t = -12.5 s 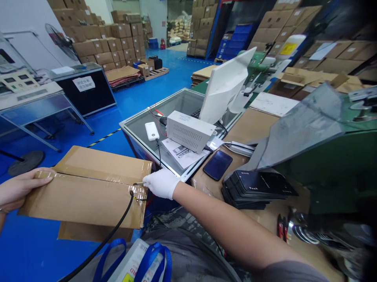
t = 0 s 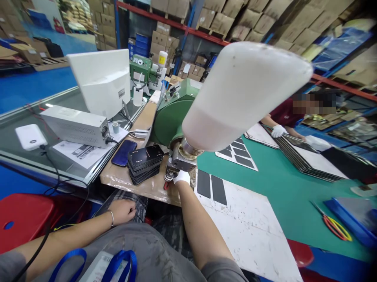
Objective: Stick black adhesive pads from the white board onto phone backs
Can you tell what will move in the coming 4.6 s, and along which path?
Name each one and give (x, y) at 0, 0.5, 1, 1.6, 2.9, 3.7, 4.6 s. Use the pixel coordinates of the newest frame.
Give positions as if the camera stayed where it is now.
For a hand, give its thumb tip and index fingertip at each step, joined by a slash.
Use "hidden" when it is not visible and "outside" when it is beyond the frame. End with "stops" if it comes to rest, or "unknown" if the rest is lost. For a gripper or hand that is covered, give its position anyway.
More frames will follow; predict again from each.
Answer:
thin metal tool: hidden (169, 195) (169, 172) (167, 172) (167, 177) (172, 177) (178, 173)
left hand: (135, 210)/(132, 214) (137, 212)/(134, 215) (141, 213)/(141, 215) stops
right hand: (172, 167)/(175, 168) (171, 196)/(175, 202) (168, 172)/(170, 181) (165, 171)/(163, 175) (165, 180)/(165, 183) (168, 180)/(174, 181) (178, 176)/(181, 176)

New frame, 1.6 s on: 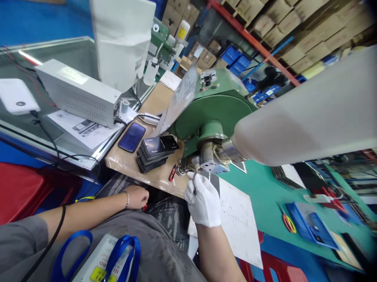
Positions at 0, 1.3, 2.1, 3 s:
right hand: (195, 171)/(188, 174) (196, 181)/(190, 182) (192, 179)/(195, 179) (204, 177)/(204, 176)

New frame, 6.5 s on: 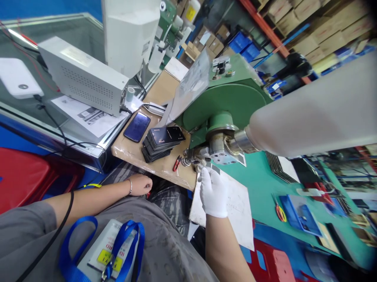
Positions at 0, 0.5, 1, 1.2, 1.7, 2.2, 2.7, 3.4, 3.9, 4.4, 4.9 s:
thin metal tool: hidden hidden (201, 169) (208, 161) (218, 168) (230, 175) (240, 174) (203, 171) hidden hidden hidden

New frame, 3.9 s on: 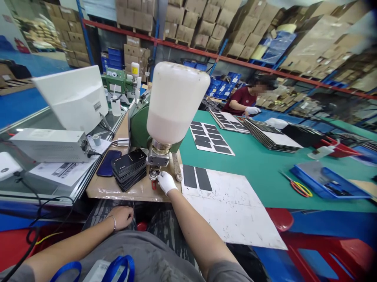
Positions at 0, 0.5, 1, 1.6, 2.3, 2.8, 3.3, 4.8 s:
bunch of black phone backs: (129, 162) (129, 162) (129, 162) (135, 159) (115, 172) (129, 222) (122, 201) (149, 193)
single black phone back: hidden hidden hidden hidden hidden (135, 216) (169, 188) (166, 193)
left hand: (130, 217)/(132, 219) (131, 217)/(132, 219) (130, 214)/(131, 217) (136, 162)/(132, 156) (121, 169)/(126, 162) (132, 216)/(141, 211) (141, 177)/(148, 194) (170, 178)/(167, 182)
right hand: (157, 174)/(159, 174) (160, 172)/(162, 174) (163, 171)/(162, 169) (148, 211)/(143, 209) (145, 201)/(141, 204) (142, 200)/(138, 183) (183, 179)/(188, 184) unknown

